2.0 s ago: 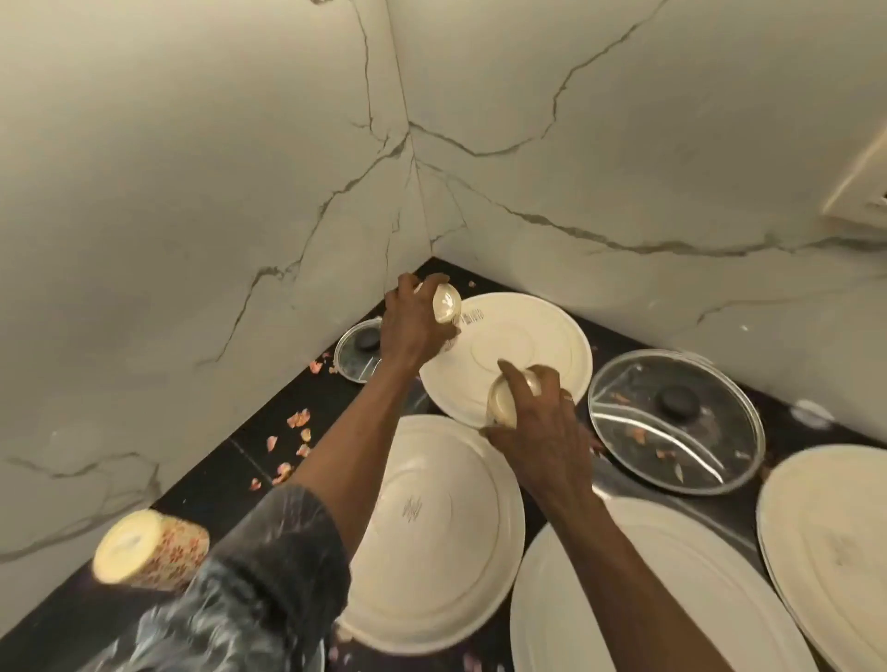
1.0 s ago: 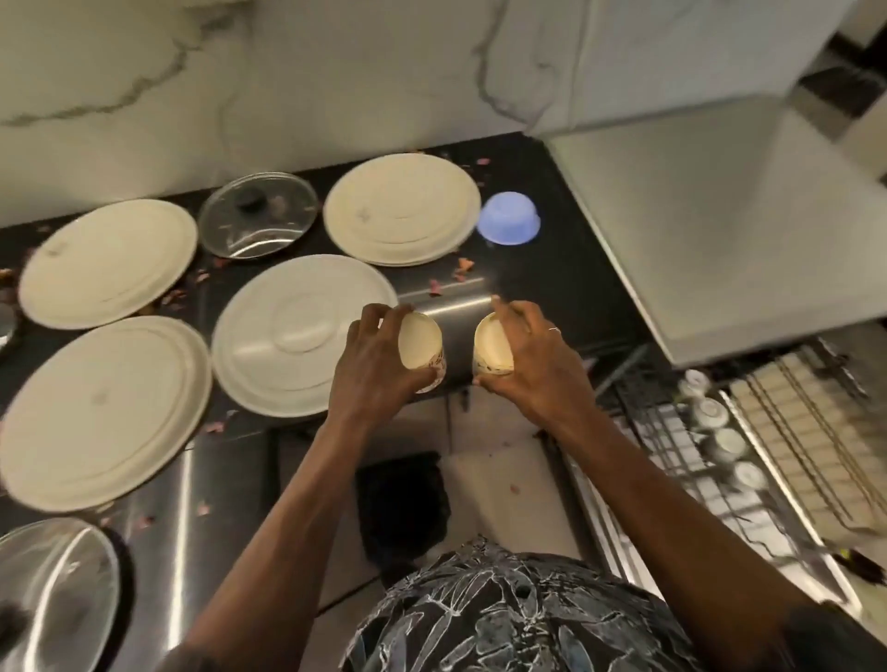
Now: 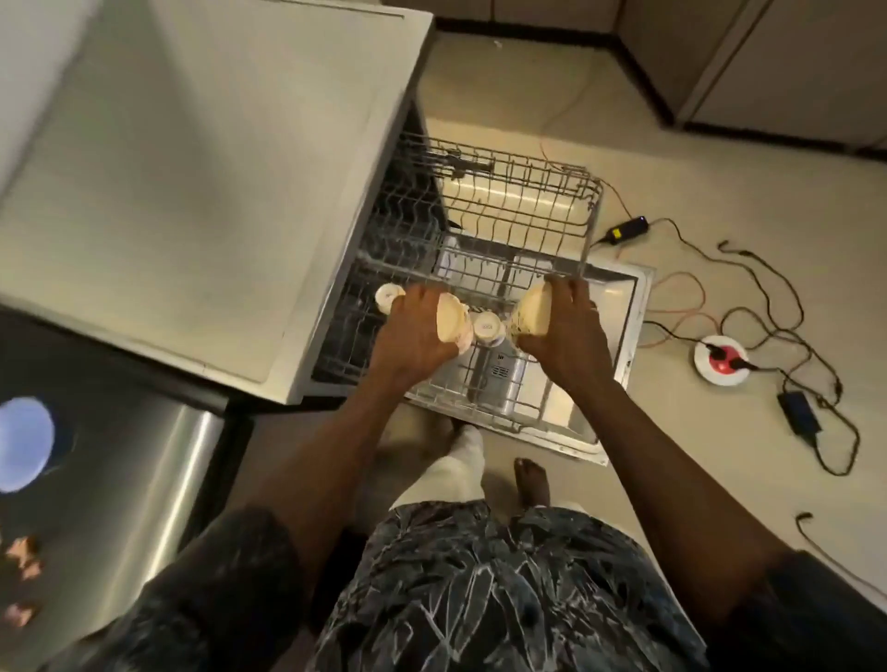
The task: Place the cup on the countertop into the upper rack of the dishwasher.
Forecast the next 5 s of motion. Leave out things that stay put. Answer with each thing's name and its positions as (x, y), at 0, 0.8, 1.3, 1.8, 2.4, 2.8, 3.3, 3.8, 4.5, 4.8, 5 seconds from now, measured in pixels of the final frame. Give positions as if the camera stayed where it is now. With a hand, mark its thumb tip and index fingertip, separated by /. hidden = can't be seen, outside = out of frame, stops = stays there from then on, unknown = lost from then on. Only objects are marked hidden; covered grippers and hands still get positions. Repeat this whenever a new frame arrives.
floral mug: (453, 321) (482, 274) (481, 269) (478, 278) stops
cream lattice-pattern mug: (531, 313) (511, 282) (509, 279) (521, 289) stops
left hand: (459, 352)/(444, 293) (479, 297)/(482, 251) (474, 297)/(476, 242) (466, 354)/(444, 318) (332, 477)/(264, 455) outside outside outside outside outside outside
right hand: (517, 344)/(548, 282) (500, 303)/(520, 264) (497, 301)/(525, 257) (476, 353)/(482, 326) (333, 452)/(331, 394) outside outside outside outside outside outside

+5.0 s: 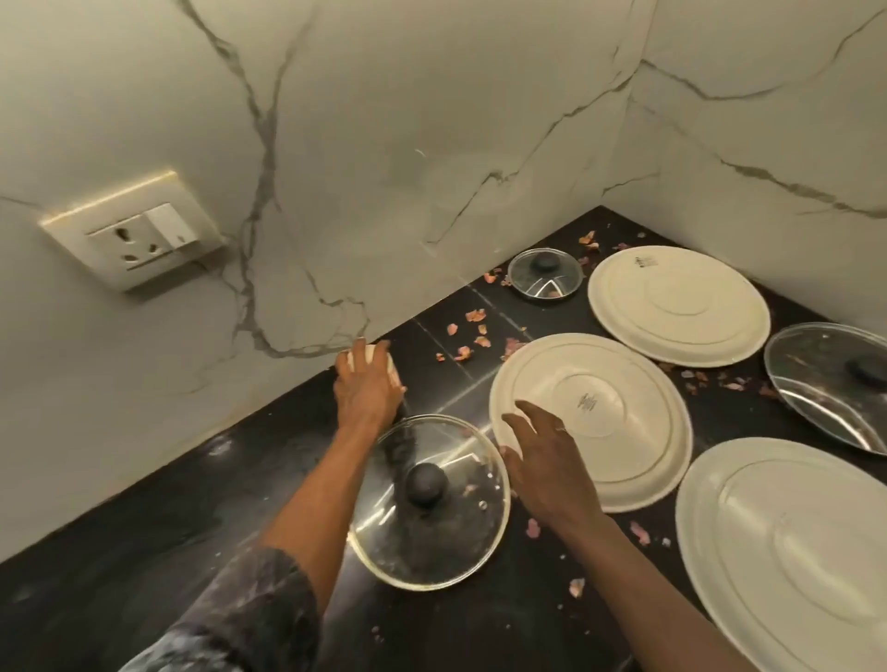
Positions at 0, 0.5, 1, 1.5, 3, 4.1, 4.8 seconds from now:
floral mug: (380, 364) (380, 381) (380, 380) (395, 370) hidden outside outside
small glass lid: (545, 273) (544, 270) (531, 282) (544, 323) hidden hidden hidden
right hand: (506, 444)/(506, 412) (542, 285)/(546, 260) (538, 287)/(534, 261) (554, 321)/(553, 295) unknown

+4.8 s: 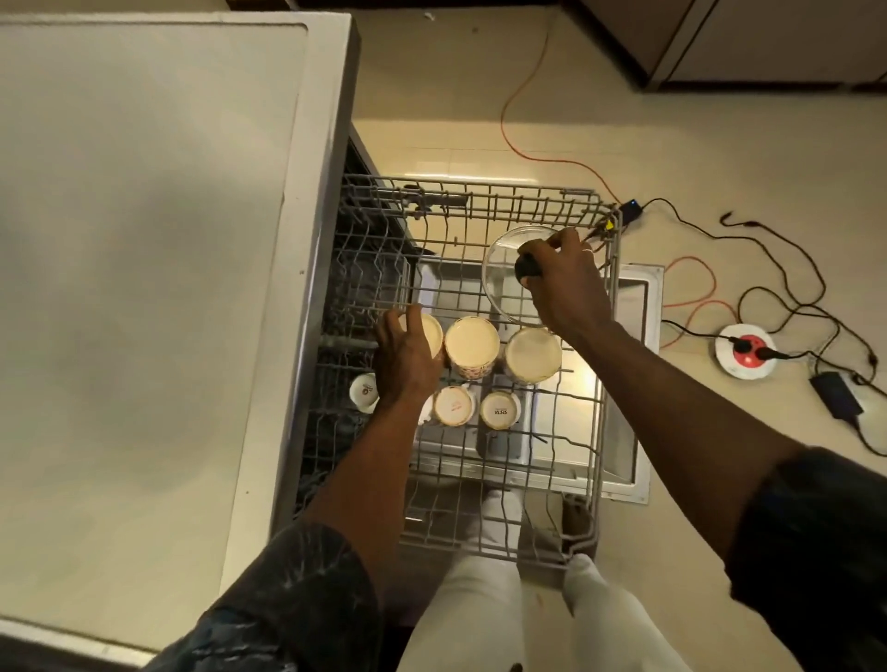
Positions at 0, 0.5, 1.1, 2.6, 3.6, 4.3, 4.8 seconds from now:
small blue bowl: outside outside outside outside outside (286, 462) (488, 308)
left hand: (439, 362)/(419, 312) (443, 404)/(412, 347) (457, 480)/(429, 427) outside outside (182, 645)/(163, 591) (448, 466)/(419, 406)
right hand: (531, 280)/(528, 254) (524, 275)/(529, 262) (530, 409)/(529, 374) outside outside (251, 572)/(279, 434) (481, 348)/(512, 267)

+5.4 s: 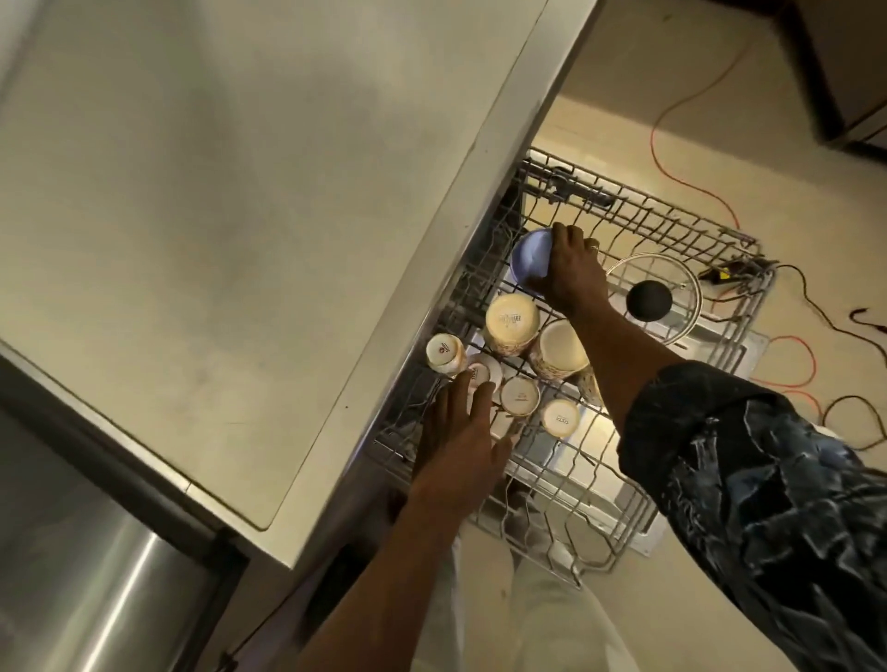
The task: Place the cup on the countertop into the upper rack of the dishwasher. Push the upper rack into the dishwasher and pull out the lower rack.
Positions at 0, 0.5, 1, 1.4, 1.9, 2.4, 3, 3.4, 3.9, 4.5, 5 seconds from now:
small blue bowl: (535, 258) (555, 266) stops
upper dishwasher rack: (561, 358) (561, 358) (561, 358) (561, 358) (561, 358) (561, 358) (561, 358) (561, 358) (561, 358) (561, 358) (541, 347)
left hand: (510, 429)/(491, 374) (511, 455)/(487, 397) (474, 555)/(433, 488) outside outside outside outside/(659, 657) (738, 643)/(650, 598) (709, 534)/(634, 521) (678, 477)/(662, 472) (650, 469)/(642, 456)
right hand: (522, 286)/(557, 232) (586, 303)/(608, 268) (586, 532)/(590, 481) outside/(585, 649) outside/(581, 668) (877, 660)/(855, 609) (883, 604)/(849, 549) (844, 536)/(799, 483) (783, 403)/(738, 367) (735, 390)/(706, 389) (724, 363)/(702, 376)

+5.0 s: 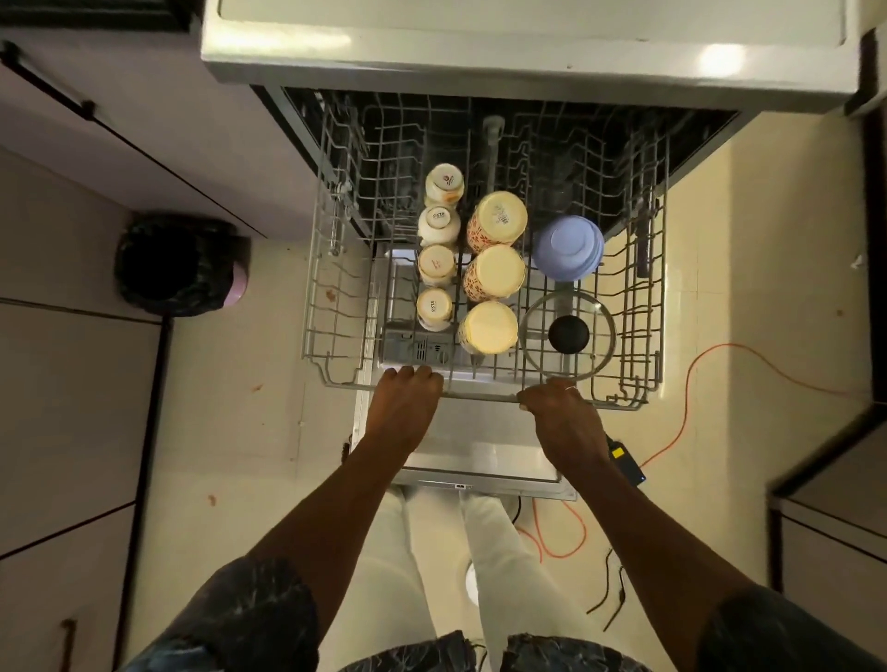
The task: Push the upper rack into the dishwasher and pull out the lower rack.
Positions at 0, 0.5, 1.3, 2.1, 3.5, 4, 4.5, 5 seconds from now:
upper dishwasher rack: (488, 259) (491, 212) (494, 148) (500, 128) (482, 152) stops
lower dishwasher rack: hidden hidden hidden (483, 212) (483, 212) (483, 212) (473, 214) (474, 244)
left hand: (425, 388)/(433, 382) (434, 332)/(440, 326) (441, 219)/(447, 209) (450, 164)/(455, 152) (447, 258)/(458, 215) (462, 251)/(466, 206) (463, 271)/(465, 226) (464, 322)/(462, 280)
right hand: (541, 410)/(522, 400) (551, 347)/(531, 334) (557, 230)/(545, 221) (562, 170)/(557, 159) (509, 258)/(515, 207) (499, 246)/(507, 209) (499, 264)/(502, 226) (493, 320)/(496, 283)

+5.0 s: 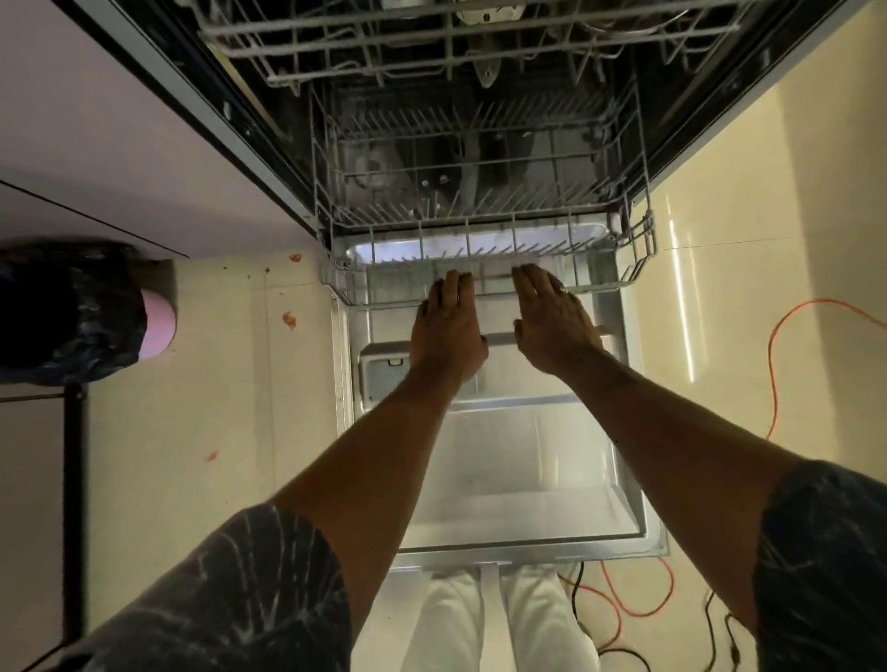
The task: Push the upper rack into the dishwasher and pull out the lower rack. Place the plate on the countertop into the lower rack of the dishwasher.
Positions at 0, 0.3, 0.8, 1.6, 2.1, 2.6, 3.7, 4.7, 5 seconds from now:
lower dishwasher rack: (482, 201) (482, 230) (482, 264) (495, 361) (484, 363) (484, 363) (484, 363) (484, 363) hidden
left hand: (478, 335)/(464, 269) (478, 391)/(470, 328) (483, 450)/(475, 388) (496, 574)/(493, 513) (462, 591)/(435, 516) unknown
right hand: (522, 323)/(519, 266) (523, 376)/(528, 322) (529, 444)/(533, 385) (533, 572)/(546, 504) (570, 576)/(576, 492) unknown

